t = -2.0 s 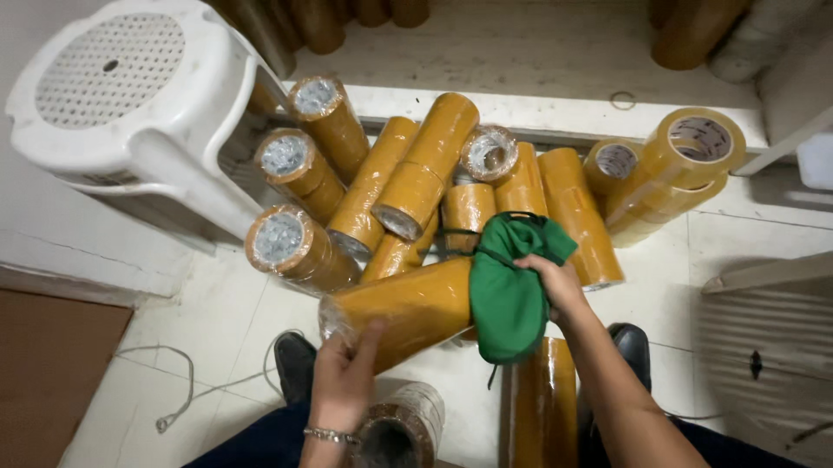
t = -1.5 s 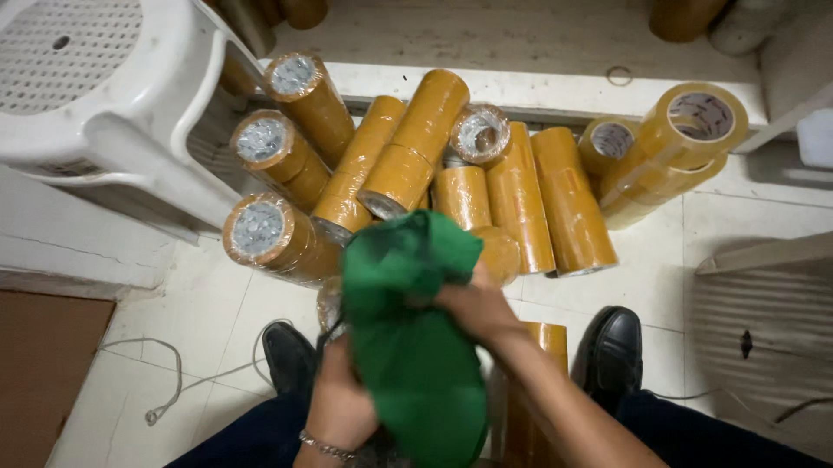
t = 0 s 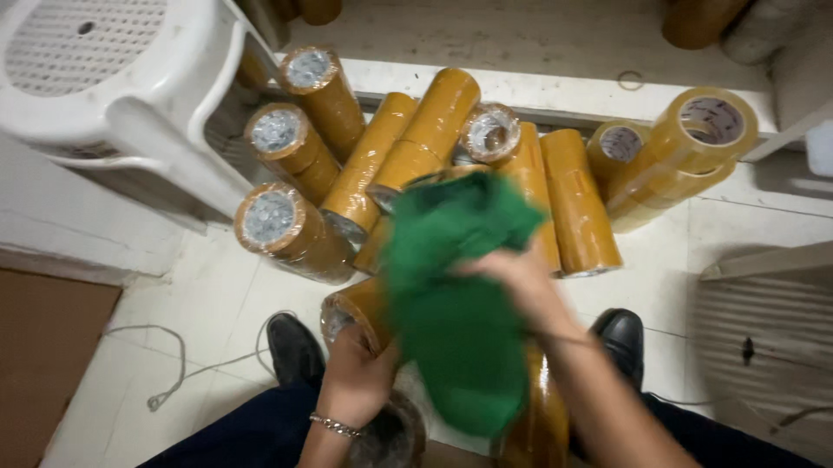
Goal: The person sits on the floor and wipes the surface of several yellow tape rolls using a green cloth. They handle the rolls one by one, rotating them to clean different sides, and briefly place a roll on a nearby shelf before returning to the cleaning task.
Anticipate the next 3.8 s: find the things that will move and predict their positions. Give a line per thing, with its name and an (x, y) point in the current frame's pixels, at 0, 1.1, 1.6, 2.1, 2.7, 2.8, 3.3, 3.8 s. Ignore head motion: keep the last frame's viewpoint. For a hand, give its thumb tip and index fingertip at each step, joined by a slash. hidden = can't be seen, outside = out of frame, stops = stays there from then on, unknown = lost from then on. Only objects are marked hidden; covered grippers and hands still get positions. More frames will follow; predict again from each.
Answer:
green cloth: (456, 292) (458, 288) (479, 277) (519, 269) (463, 304) (476, 290) (528, 253) (544, 258)
long wrapped stack of yellow tape rolls: (384, 309) (386, 303) (385, 300) (412, 306) (371, 286) (385, 294) (389, 292) (407, 310)
left hand: (412, 329)/(418, 328) (414, 356)/(404, 337) (404, 328)/(405, 306) (417, 331)/(399, 310) (415, 331)/(407, 318) (405, 337)/(401, 315) (401, 314)/(392, 322) (420, 346)/(396, 323)
right hand: (458, 267)/(459, 230) (452, 261)/(456, 237) (480, 252)/(478, 223) (517, 251)/(512, 250) (431, 289)/(447, 249) (457, 263)/(450, 255) (524, 236)/(508, 232) (533, 243)/(533, 247)

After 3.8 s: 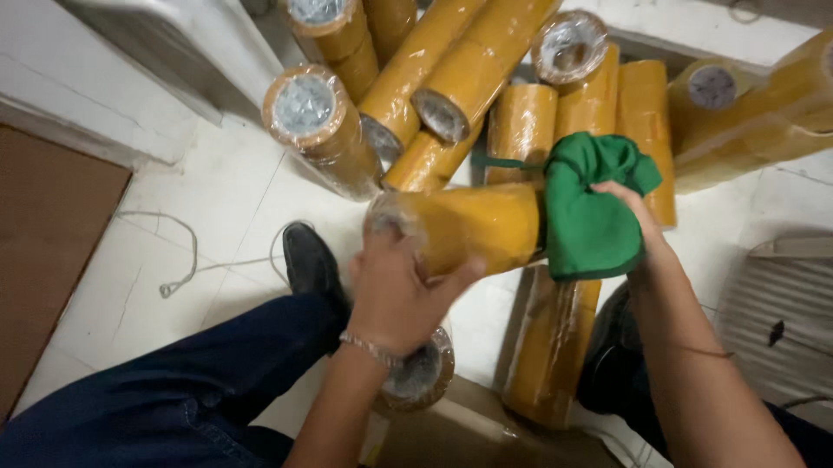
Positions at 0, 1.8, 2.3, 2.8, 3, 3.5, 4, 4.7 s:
green cloth: (592, 205) (596, 202) (554, 177) (554, 161) (565, 170) (659, 207) stops
long wrapped stack of yellow tape rolls: (462, 231) (471, 231) (436, 226) (394, 221) (407, 219) (524, 146) outside outside
left hand: (476, 271)/(443, 244) (454, 255)/(447, 229) unknown
right hand: (590, 186)/(585, 191) (619, 187)/(630, 174) (557, 168)/(584, 181) (547, 156)/(594, 171) (577, 156)/(623, 171) (649, 141)/outside (778, 46)/outside outside

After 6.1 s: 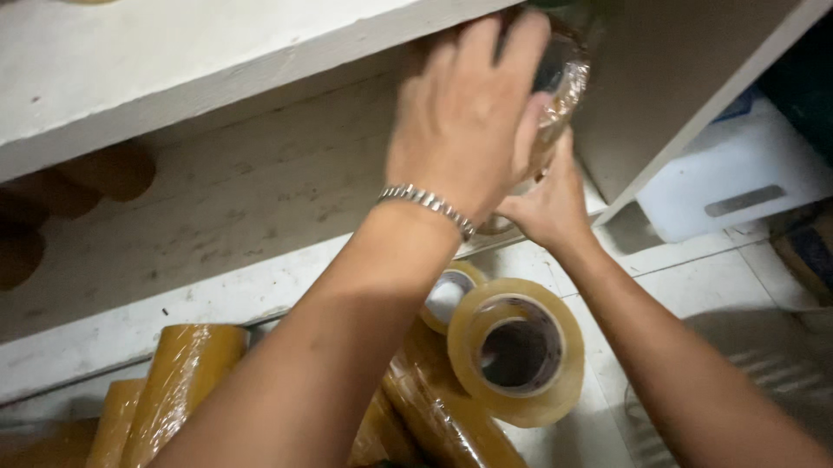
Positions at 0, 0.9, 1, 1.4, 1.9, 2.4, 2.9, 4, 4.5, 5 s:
long wrapped stack of yellow tape rolls: (536, 124) (505, 91) (506, 86) (557, 88) (576, 77) (576, 82) (534, 172) stops
left hand: (542, 107)/(529, 55) (398, 298)/(382, 217) (378, 316)/(356, 231) (303, 378)/(284, 307) (281, 438)/(263, 365) outside/(203, 423) outside outside outside outside
right hand: (474, 193)/(537, 107) (467, 143)/(528, 78) (466, 141)/(531, 73) (499, 145)/(566, 114) (523, 153)/(586, 136) (534, 160)/(604, 147) (566, 153)/(689, 204) outside outside outside

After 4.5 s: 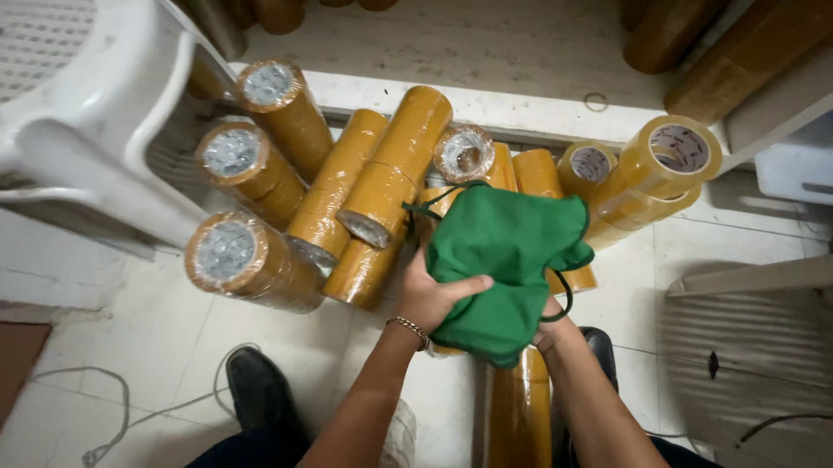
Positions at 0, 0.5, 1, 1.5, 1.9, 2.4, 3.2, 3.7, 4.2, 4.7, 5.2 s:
green cloth: (505, 266) (455, 270) (463, 308) (416, 241) (302, 191) (330, 228) (323, 288) (419, 457) (427, 261) (457, 289) (431, 323)
left hand: (496, 288)/(460, 240) (439, 287)/(418, 241) (470, 380)/(392, 282) (399, 305)/(374, 244) (271, 255)/(283, 217) (292, 296)/(307, 250) (300, 298)/(265, 236) outside/(393, 392) (384, 298)/(352, 254) (392, 331)/(426, 308) outside/(288, 305)
right hand: (492, 288)/(499, 268) (465, 263)/(526, 183) (473, 266)/(524, 225) (408, 344)/(401, 303) (394, 358)/(398, 362) (393, 317)/(424, 233) (423, 437)/(463, 455) (462, 233)/(472, 265) (416, 318)/(401, 335) (420, 335)/(451, 261) (412, 358)/(420, 296)

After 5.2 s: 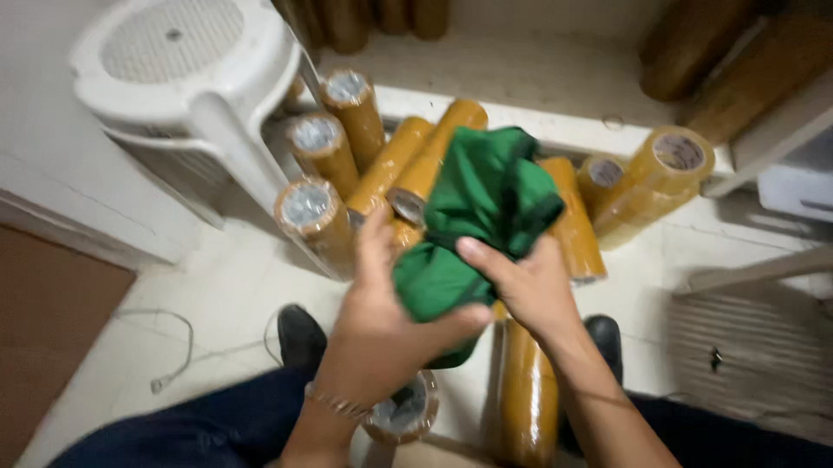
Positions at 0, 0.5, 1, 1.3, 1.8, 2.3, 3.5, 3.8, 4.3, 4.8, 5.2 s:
green cloth: (475, 234) (449, 234) (431, 233) (430, 242) (418, 241) (467, 230) (446, 269) (446, 262) (473, 238) (543, 223) (629, 207)
wrapped stack of yellow tape rolls: (404, 407) (404, 407) (404, 407) (404, 407) (404, 407) (404, 407) (404, 407) (404, 407) (404, 407) (404, 407) (394, 377)
left hand: (482, 313)/(381, 207) (424, 287)/(397, 225) (395, 283)/(380, 245) (395, 287)/(381, 266) (428, 285)/(443, 271) (434, 273)/(396, 225) (474, 291)/(440, 259) (439, 287)/(430, 250) (480, 268)/(460, 230) (457, 424)/(424, 375) (426, 389)/(409, 384)
right hand: (464, 246)/(468, 217) (465, 260)/(486, 278) (466, 262)/(490, 261) (458, 230)/(473, 243) (471, 261)/(470, 258) (485, 241)/(488, 247) (462, 264)/(457, 254) (470, 271)/(454, 274) (490, 216)/(507, 206) (561, 219)/(540, 205) (690, 199)/(633, 162)

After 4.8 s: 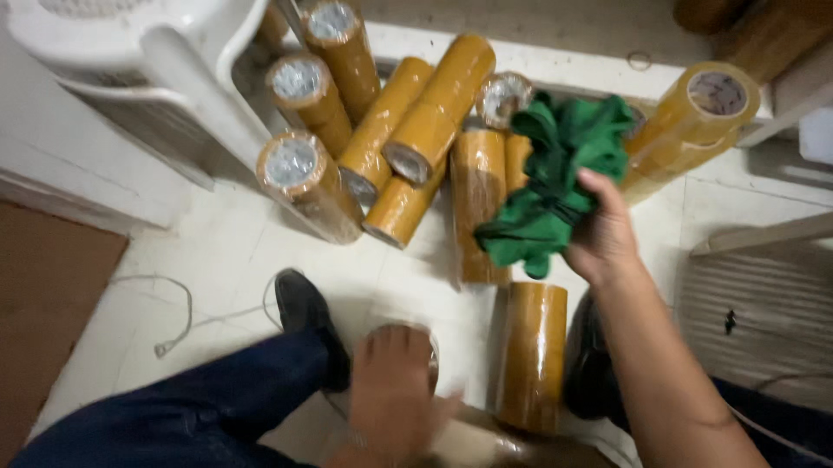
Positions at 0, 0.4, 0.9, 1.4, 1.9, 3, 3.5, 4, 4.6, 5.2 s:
green cloth: (557, 179) (662, 160) (625, 108) (513, 155) (485, 152) (441, 158) (589, 166) (522, 169) (444, 184) (547, 151)
wrapped stack of yellow tape rolls: (401, 358) (392, 347) (476, 131) (473, 130) (434, 199) (444, 175) (471, 173) (473, 163) (477, 167) (457, 195)
left hand: (459, 393)/(424, 345) (428, 355)/(410, 350) (465, 175)/(457, 160) (460, 200)/(467, 184) (425, 205)/(412, 221) (415, 211)/(415, 225) (466, 205)/(442, 233) (475, 206)/(474, 207) (447, 211)/(432, 211) (440, 199)/(428, 186)
right hand: (578, 176)/(554, 159) (742, 149)/(669, 105) (636, 129)/(677, 75) (503, 163)/(528, 139) (463, 165)/(501, 119) (425, 205)/(452, 130) (572, 171)/(605, 150) (523, 188)/(543, 169) (438, 205)/(455, 165) (545, 161)/(577, 139)

